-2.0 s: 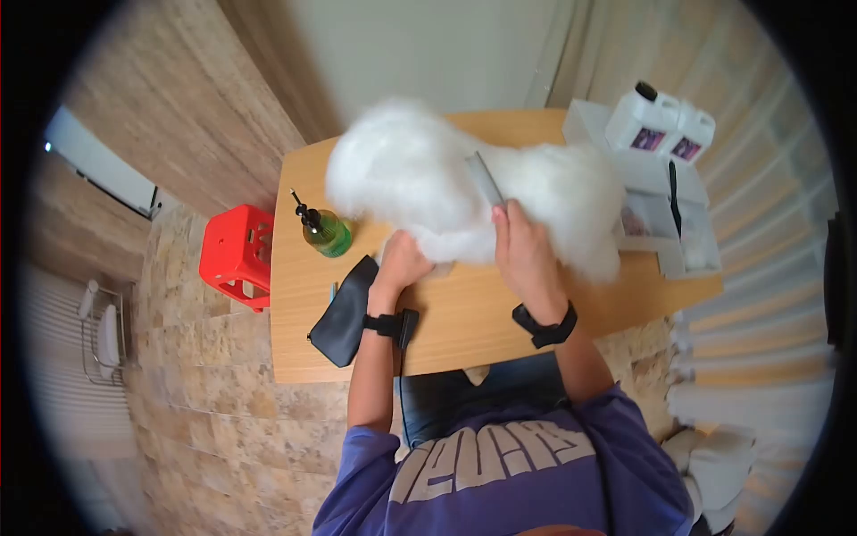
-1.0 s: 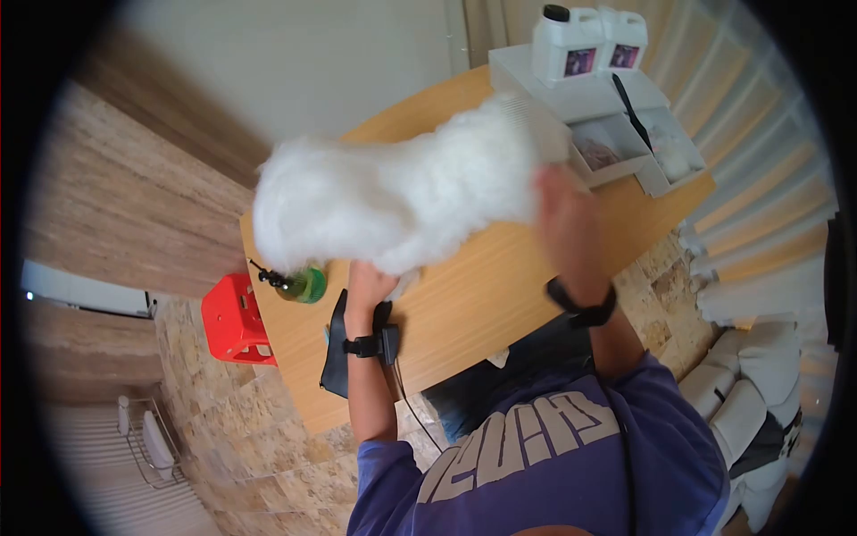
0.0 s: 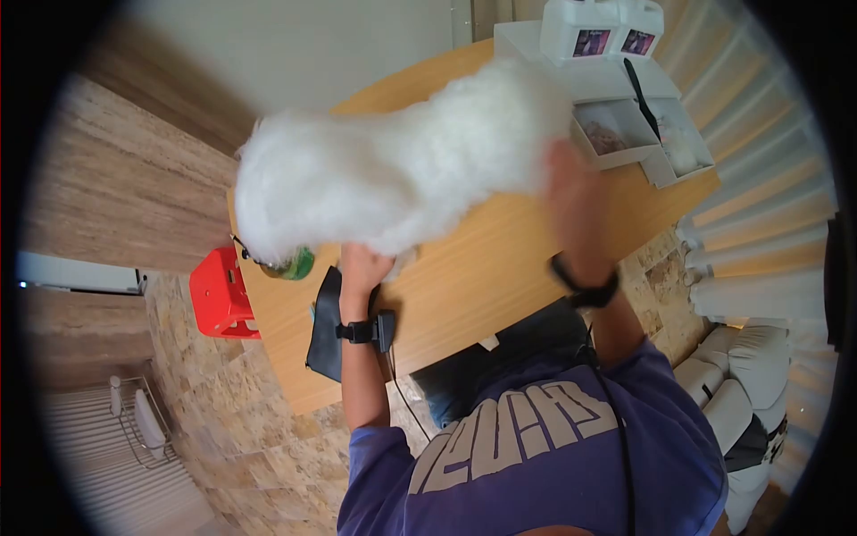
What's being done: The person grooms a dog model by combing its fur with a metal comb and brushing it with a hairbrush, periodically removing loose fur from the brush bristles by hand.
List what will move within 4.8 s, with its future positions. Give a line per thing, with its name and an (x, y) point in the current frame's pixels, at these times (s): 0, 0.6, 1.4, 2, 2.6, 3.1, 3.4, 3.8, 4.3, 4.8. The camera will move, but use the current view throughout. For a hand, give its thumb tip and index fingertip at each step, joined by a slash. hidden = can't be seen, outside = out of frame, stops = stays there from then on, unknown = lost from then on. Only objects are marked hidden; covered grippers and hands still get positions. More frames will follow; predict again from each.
metal comb: hidden (627, 100) (554, 97) (467, 19) (417, 73) (364, 81) (332, 112) (334, 117) (328, 142) (329, 135)
fluffy white dog model: (402, 167) (403, 168) (401, 171) (401, 171) (395, 194) stops
left hand: (395, 240)/(395, 222) (394, 241)/(391, 228) (391, 246)/(391, 227) (391, 241)/(389, 217) (390, 261)/(377, 240) (394, 249)/(371, 219) (392, 246)/(376, 221) (394, 239)/(378, 213) unknown
right hand: (549, 153)/(553, 157) (550, 131)/(556, 128) (563, 112)/(566, 141) (490, 40)/(489, 63) (439, 81)/(444, 88) (386, 98)/(385, 97) (358, 124)/(343, 117) (365, 157)/(334, 129) (345, 232)/(311, 145) (338, 216)/(320, 146)

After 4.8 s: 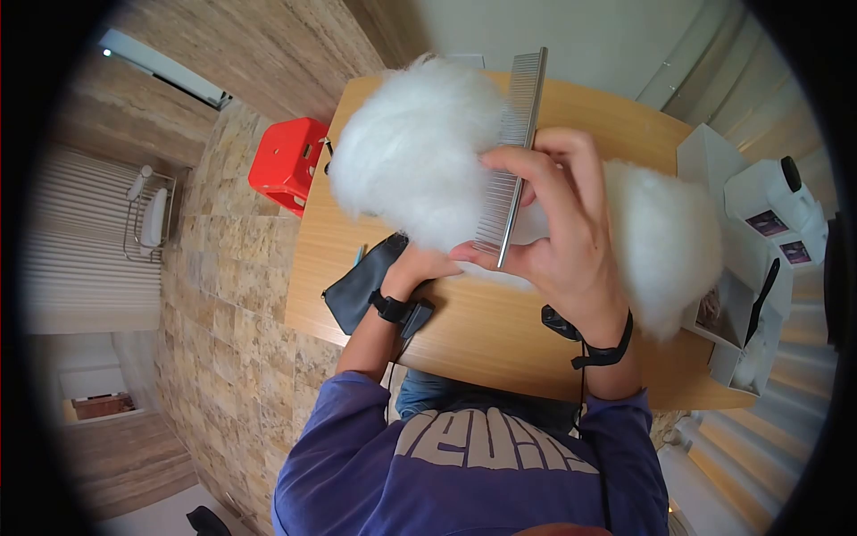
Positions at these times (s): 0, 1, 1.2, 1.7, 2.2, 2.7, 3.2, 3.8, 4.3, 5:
metal comb: (513, 155) (505, 160) (501, 165) (496, 147) (493, 148) (496, 161) (485, 155) (488, 163) (476, 153) (449, 145)
right hand: (458, 251)/(494, 163) (516, 188)/(519, 156) (524, 183)/(524, 158) (517, 168)/(500, 154) (506, 168)/(517, 147) (502, 175)/(515, 163) (506, 178)/(500, 164) (528, 173)/(518, 159) (525, 183)/(511, 161) (468, 212)/(447, 158)

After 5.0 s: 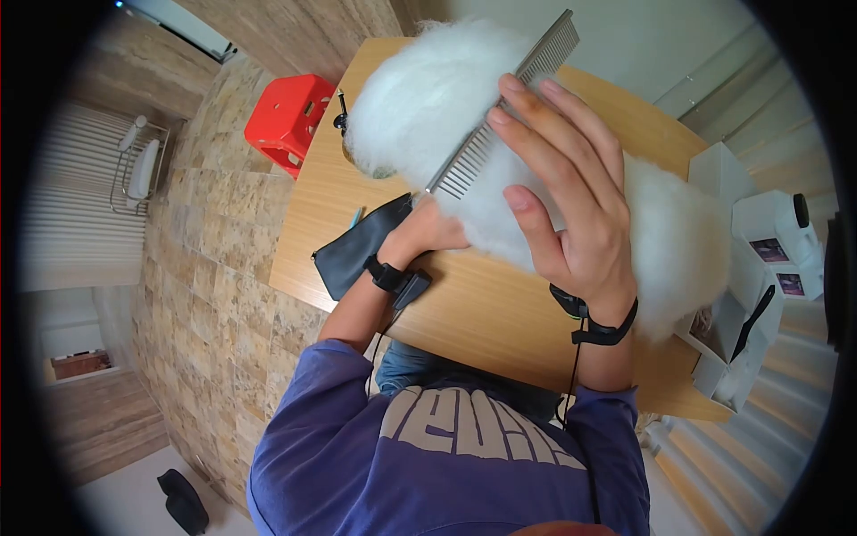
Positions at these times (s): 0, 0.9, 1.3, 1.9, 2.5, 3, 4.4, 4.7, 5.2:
metal comb: (505, 105) (511, 113) (522, 113) (526, 119) (522, 132) (521, 137) (488, 167) (496, 151) (507, 146)
fluffy white dog model: (518, 180) (517, 178) (527, 174) (546, 172) stops
right hand: (513, 180)/(502, 117) (463, 225)/(489, 123) (480, 218)/(496, 131) (495, 217)/(491, 139) (511, 199)/(470, 128) (538, 215)/(464, 151) (501, 272)/(427, 166) (474, 298)/(414, 202) (478, 259)/(453, 202)

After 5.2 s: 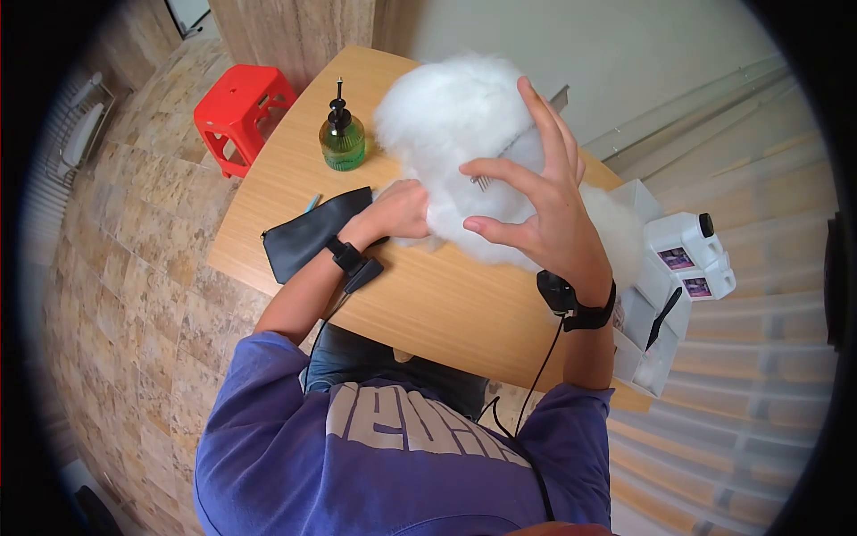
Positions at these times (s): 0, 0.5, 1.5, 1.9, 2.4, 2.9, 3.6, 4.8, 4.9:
metal comb: (518, 141) (520, 140) (520, 150) (526, 157) (518, 158) (513, 202) (437, 274) (579, 227) (563, 210)
left hand: (441, 219)/(451, 203) (439, 222)/(448, 200) (433, 222)/(445, 201) (438, 222)/(445, 204) (433, 222)/(443, 201) (435, 218)/(443, 201) (432, 215)/(427, 208) stops
right hand: (477, 219)/(473, 170) (499, 205)/(498, 151) (550, 189)/(500, 163) (567, 199)/(518, 167) (565, 231)/(535, 196) (522, 198)/(513, 173) (437, 270)/(456, 252) (588, 193)/(584, 221) (572, 152)/(566, 182)

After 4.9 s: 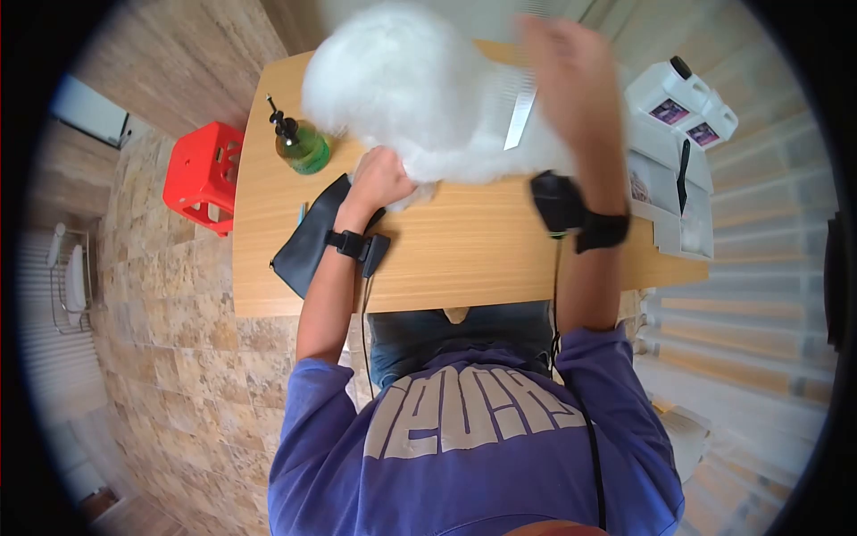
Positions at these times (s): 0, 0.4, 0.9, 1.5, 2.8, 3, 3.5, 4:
metal comb: (522, 96) (617, 154) (527, 131) (446, 92) (616, 205) (621, 200) (634, 187) (539, 148)
fluffy white dog model: (458, 113) (468, 111) (472, 111) (473, 109) (470, 114) (468, 112) (478, 115) (469, 116)
left hand: (416, 170)/(404, 166) (413, 174)/(404, 172) (411, 171)/(404, 168) (408, 172)/(402, 171) (419, 172)/(408, 171) (423, 174)/(418, 167) (425, 173)/(428, 162) (424, 176)/(428, 164)
right hand: (499, 38)/(512, 71) (622, 109)/(628, 135) (522, 104)/(529, 130) (448, 58)/(472, 100) (618, 170)/(621, 195) (615, 139)/(608, 165) (655, 171)/(649, 188) (542, 131)/(544, 154)

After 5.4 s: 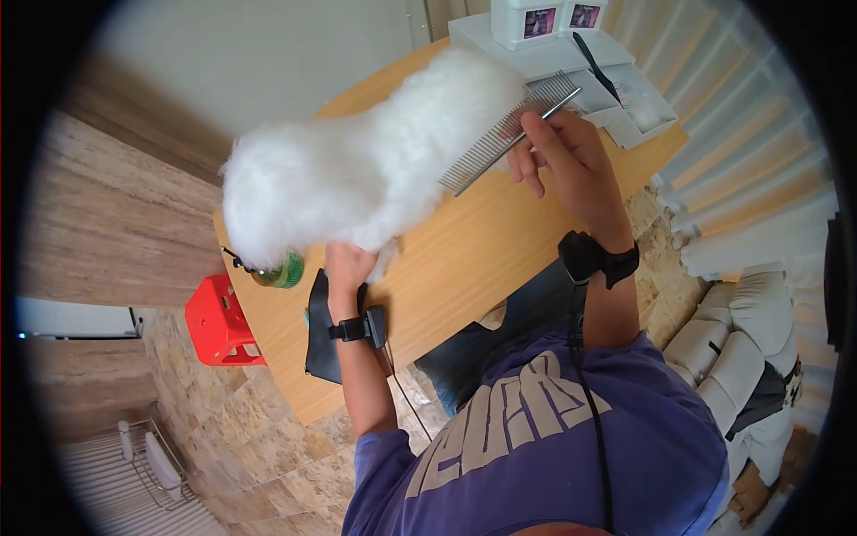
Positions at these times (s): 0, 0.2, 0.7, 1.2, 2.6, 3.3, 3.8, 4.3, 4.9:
metal comb: (510, 133) (516, 130) (601, 118) (591, 138) (527, 137) (546, 74) (555, 111) (497, 214) (456, 249)
fluffy white dog model: (382, 158) (382, 158) (384, 156) (383, 161) (372, 161) (377, 162) (382, 165) (379, 174) (371, 185)
left hand: (380, 233)/(377, 222) (380, 233)/(375, 221) (382, 234)/(377, 222) (382, 234)/(380, 221) (379, 232)/(373, 224) (383, 234)/(375, 220) (364, 231)/(346, 206) (348, 220)/(322, 207) (356, 218)/(340, 211)
right hand: (529, 116)/(521, 147) (540, 118)/(526, 145) (625, 85)/(590, 101) (618, 86)/(594, 108) (519, 118)/(521, 136) (527, 81)/(528, 85) (535, 116)/(539, 124) (469, 204)/(484, 203) (445, 259)/(449, 245)

